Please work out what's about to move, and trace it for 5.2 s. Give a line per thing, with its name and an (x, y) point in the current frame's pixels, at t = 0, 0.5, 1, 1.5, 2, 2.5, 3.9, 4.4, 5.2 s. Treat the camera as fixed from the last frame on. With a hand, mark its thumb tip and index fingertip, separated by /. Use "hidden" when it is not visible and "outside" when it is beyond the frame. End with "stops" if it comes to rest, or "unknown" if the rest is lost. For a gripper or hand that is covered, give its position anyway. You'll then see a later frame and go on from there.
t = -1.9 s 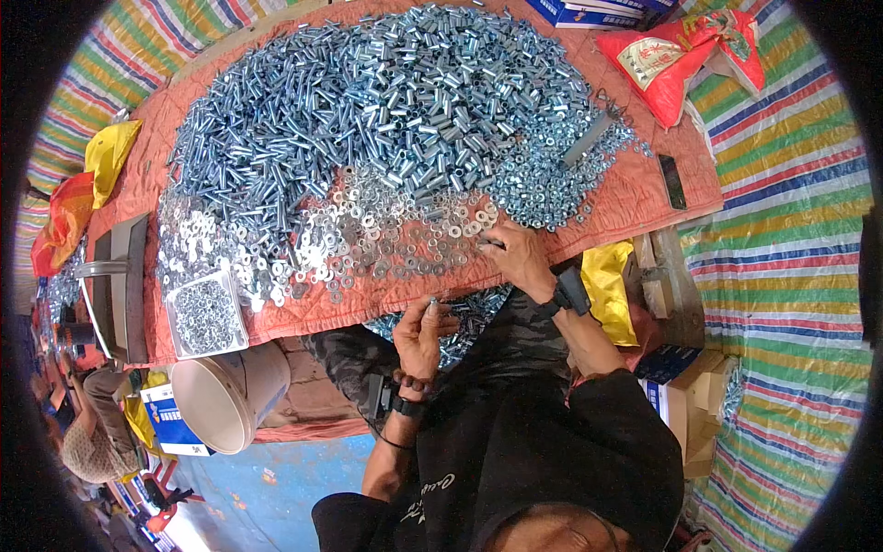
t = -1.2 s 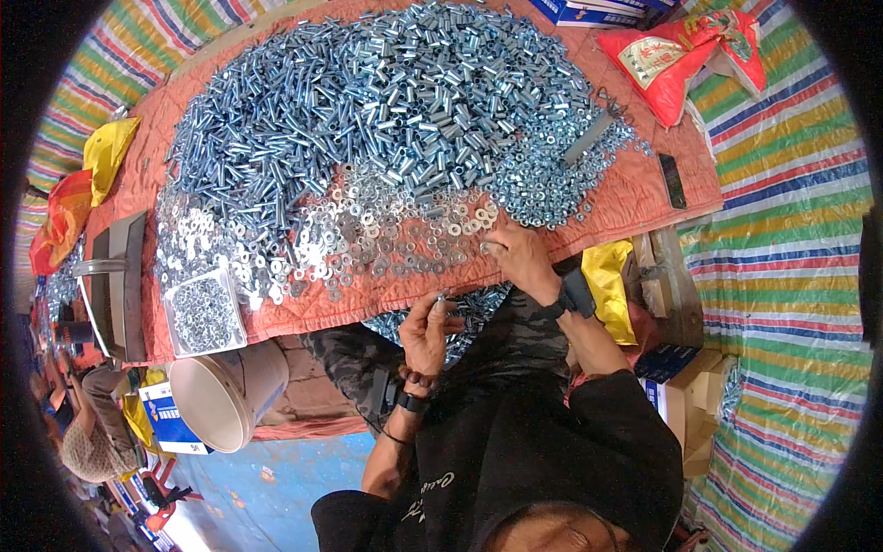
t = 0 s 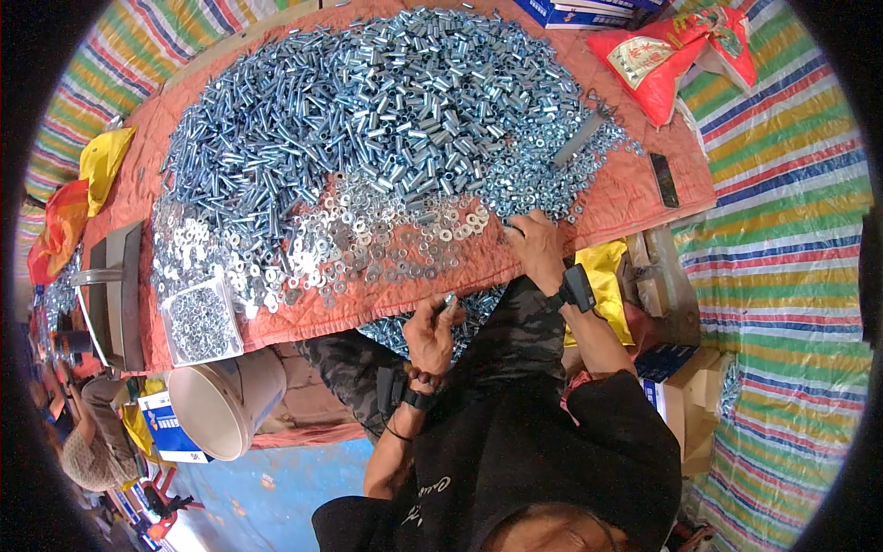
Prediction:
steel bolt with sleeve: (450, 301) (448, 297) (447, 284) (448, 286) (443, 288) (442, 285) (417, 282) (416, 283) (425, 295)
steel hex nut: hidden hidden (505, 226) (495, 240) (446, 281) (444, 281) (418, 278) (417, 279) hidden
left hand: (451, 304)/(449, 299) (451, 301)/(450, 295) (450, 289)/(447, 285) (450, 292)/(449, 288) (437, 300)/(438, 288) (435, 300)/(431, 284) (422, 291)/(411, 285) (417, 288)/(408, 285) (409, 300)/(401, 289)
right hand: (509, 232)/(513, 222) (508, 222)/(515, 222) (508, 232)/(511, 224) (493, 244)/(495, 234) (451, 277)/(444, 284) (447, 301)/(449, 279) (433, 341)/(421, 290) (443, 281)/(435, 271) (444, 236)/(444, 226)

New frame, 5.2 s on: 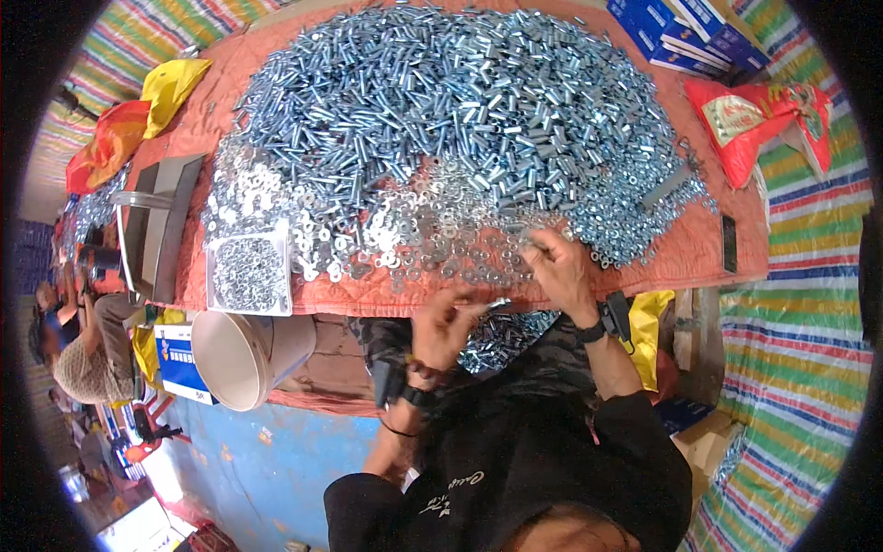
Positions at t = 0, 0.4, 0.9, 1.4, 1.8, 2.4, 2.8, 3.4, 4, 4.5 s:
steel anchor sleeve: hidden (511, 226) (512, 236) (511, 252) (524, 252) (497, 276) (484, 289) (460, 312) (489, 335) (487, 333)
steel anchor bolt: hidden hidden hidden (355, 191) (367, 189) (434, 258) (476, 302) (455, 316) (491, 331) (490, 329)
left hand: (477, 305)/(472, 292) (375, 221)/(364, 220) (360, 228)/(349, 222) (363, 220)/(358, 221) (377, 220)/(372, 216) (456, 287)/(471, 294) (469, 296)/(485, 302) (466, 315)/(474, 301) (489, 337)/(497, 332) (496, 340)/(498, 325)
right hand: (526, 250)/(526, 239) (514, 237)/(517, 222) (523, 236)/(509, 226) (521, 251)/(511, 241) (538, 252)/(527, 239) (506, 280)/(496, 260) (494, 294)/(488, 276) (501, 310)/(499, 296) (559, 253)/(560, 244) (569, 243)/(573, 239)

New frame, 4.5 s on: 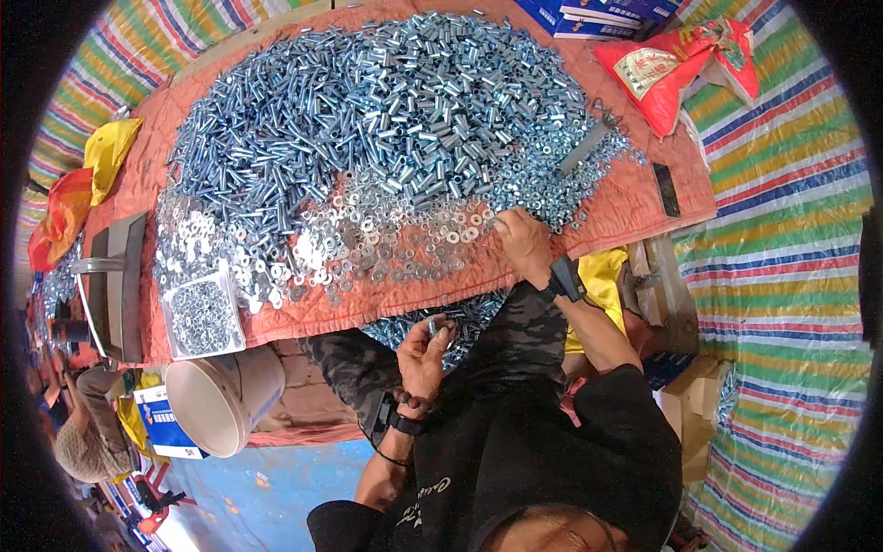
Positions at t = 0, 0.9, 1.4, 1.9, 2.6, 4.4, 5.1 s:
steel anchor bolt: (436, 323) (444, 329) (440, 321) (431, 318) (464, 318) (460, 368) (449, 357)
flat steel washer: (498, 225) (483, 236) (440, 314) (432, 316) (464, 317) hidden hidden
steel hex nut: hidden hidden hidden hidden (527, 234) (464, 372) (450, 359)
left hand: (443, 332)/(443, 317) (450, 337)/(447, 322) (448, 328)/(446, 315) (437, 323)/(433, 302) (467, 326)/(465, 315) (462, 370)/(468, 374) (454, 359)/(451, 364)
right hand: (499, 224)/(503, 220) (486, 236)/(490, 233) (441, 314)/(442, 311) (440, 319)/(437, 308) (528, 239)/(537, 232) (474, 370)/(458, 361) (461, 364)/(452, 353)

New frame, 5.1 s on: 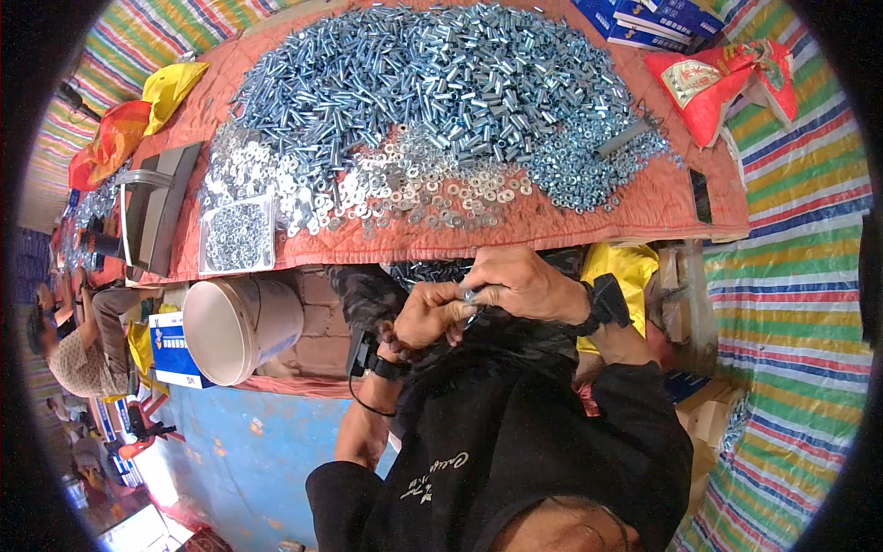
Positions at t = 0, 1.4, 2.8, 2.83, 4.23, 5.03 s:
steel anchor bolt: (468, 298) (447, 268) hidden hidden hidden hidden
steel hex nut: (468, 295) (450, 264) hidden hidden hidden hidden
steel anchor sleeve: hidden hidden (473, 170) (473, 170) (468, 219) (451, 256)
left hand: (472, 303)/(469, 310) (448, 274)/(446, 264) (339, 196)/(327, 198) (336, 196)/(324, 199) (455, 245)/(456, 233) (453, 258)/(456, 250)
right hand: (478, 303)/(471, 288) (477, 294)/(464, 250) (478, 179)/(478, 166) (477, 178)/(478, 166) (474, 223)/(475, 209) (465, 269)/(456, 240)

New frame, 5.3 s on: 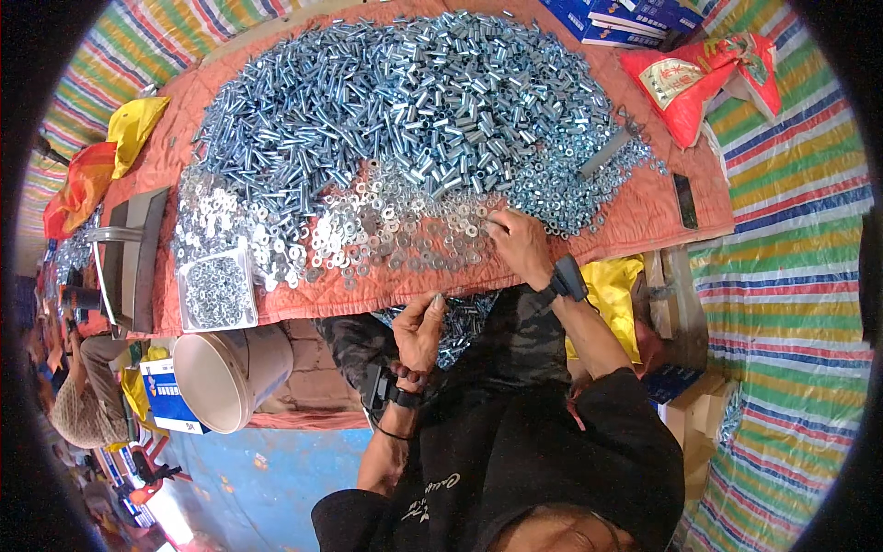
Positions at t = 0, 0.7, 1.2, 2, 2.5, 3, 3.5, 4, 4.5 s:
steel anchor sleeve: (436, 301) (419, 294) (429, 293) (435, 291) (450, 284) hidden hidden hidden hidden
steel anchor bolt: (439, 297) (422, 290) (431, 288) (437, 287) (452, 282) (451, 283) (455, 282) (467, 285) (463, 278)
flat steel washer: hidden hidden hidden (481, 244) (461, 272) (457, 280) (457, 281) (467, 283) (463, 276)
steel hex nut: hidden hidden hidden hidden hidden hidden hidden (519, 207) (488, 249)
left hand: (438, 301)/(441, 294) (426, 293)/(420, 291) (439, 291)/(428, 291) (444, 291)/(435, 290) (452, 289)/(444, 284) (448, 292)/(445, 283) (454, 291)/(451, 282) (471, 293)/(468, 293) (467, 287)/(465, 284)
right hand: (491, 224)/(492, 218) (484, 261)/(483, 254) (482, 263)/(480, 254) (486, 249)/(483, 240) (466, 272)/(460, 272) (462, 278)/(449, 274) (463, 280)/(463, 274) (525, 212)/(526, 204) (493, 257)/(491, 248)

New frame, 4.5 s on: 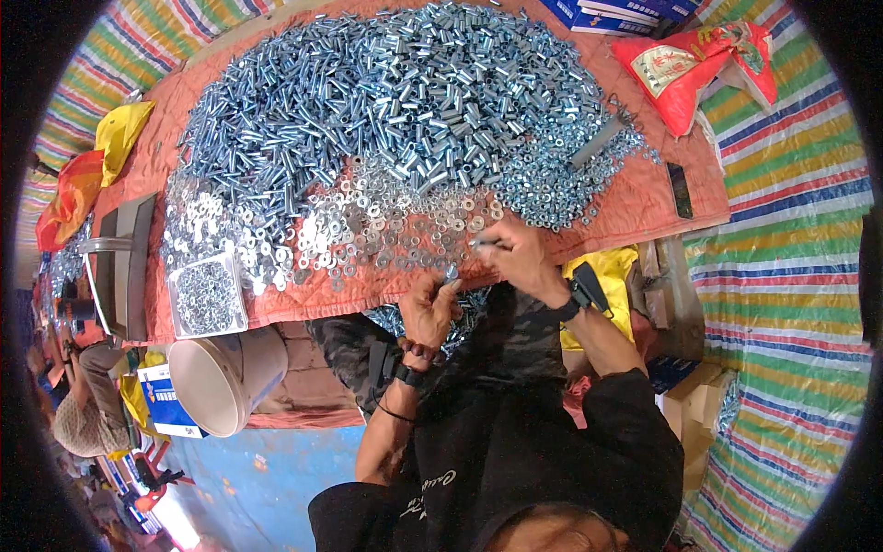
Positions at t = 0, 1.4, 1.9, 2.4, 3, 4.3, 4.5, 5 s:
steel anchor bolt: (451, 275) (424, 271) (424, 272) hidden hidden hidden hidden hidden
steel hex nut: (476, 244) (424, 267) (424, 267) hidden hidden hidden hidden hidden
steel anchor sleeve: hidden hidden hidden (428, 186) (433, 197) (408, 276) (402, 284) (420, 289)
left hand: (455, 284)/(453, 281) (427, 279)/(424, 286) (428, 277)/(428, 279) (396, 288)/(391, 281) (297, 207)/(288, 209) (407, 279)/(406, 262) (405, 285)/(409, 274) (422, 292)/(423, 279)
right hand: (481, 253)/(478, 243) (468, 319)/(447, 272) (461, 309)/(451, 246) (443, 195)/(438, 184) (437, 200)/(429, 196) (418, 287)/(407, 250) (438, 272)/(432, 251) (485, 205)/(488, 197)

